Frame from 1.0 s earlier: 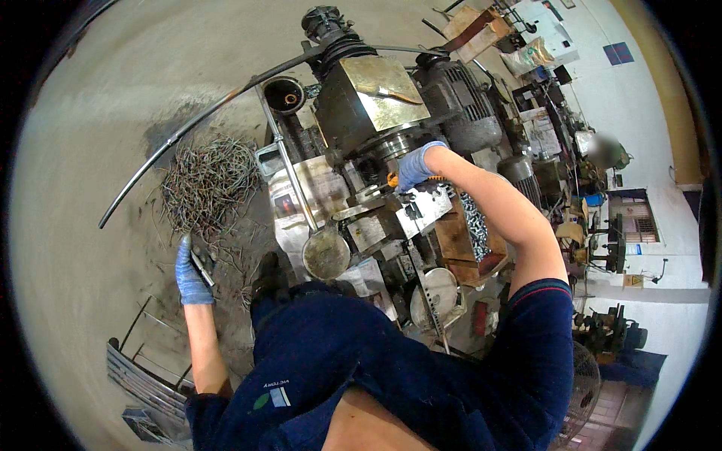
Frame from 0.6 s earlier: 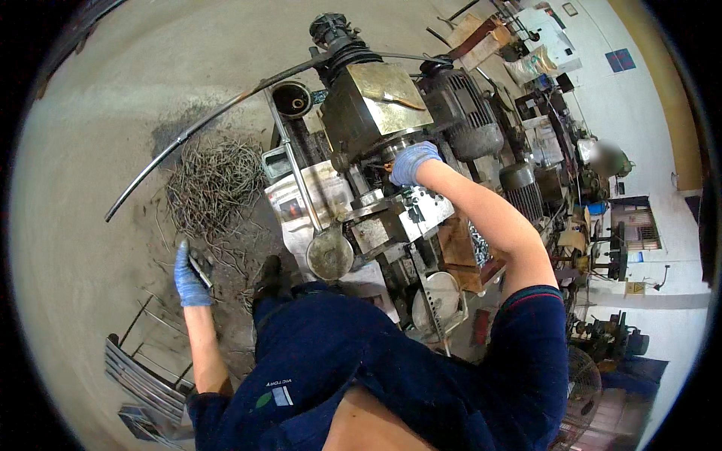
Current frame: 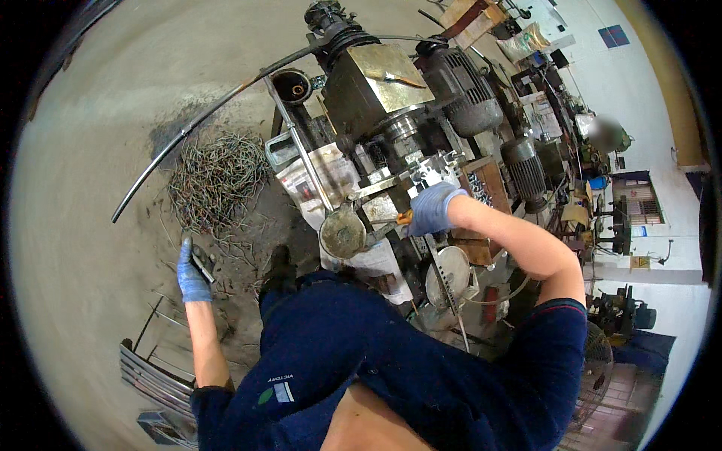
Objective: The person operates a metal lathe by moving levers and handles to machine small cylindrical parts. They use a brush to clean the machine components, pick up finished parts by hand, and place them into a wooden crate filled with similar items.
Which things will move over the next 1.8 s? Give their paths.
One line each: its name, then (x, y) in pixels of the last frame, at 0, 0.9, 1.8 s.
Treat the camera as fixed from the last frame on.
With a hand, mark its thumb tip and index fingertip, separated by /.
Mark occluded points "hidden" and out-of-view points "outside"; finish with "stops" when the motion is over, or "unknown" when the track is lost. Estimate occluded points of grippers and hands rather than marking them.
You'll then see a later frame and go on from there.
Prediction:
orange-handled brush: (399, 219) (416, 201) (416, 252)
short metal bar: (203, 266) (230, 294) (197, 218)
left hand: (189, 239)/(193, 249) (213, 263)/(217, 279) (195, 186)/(196, 198)
right hand: (415, 229)/(427, 218) (423, 215)/(430, 207) (420, 263)/(438, 264)

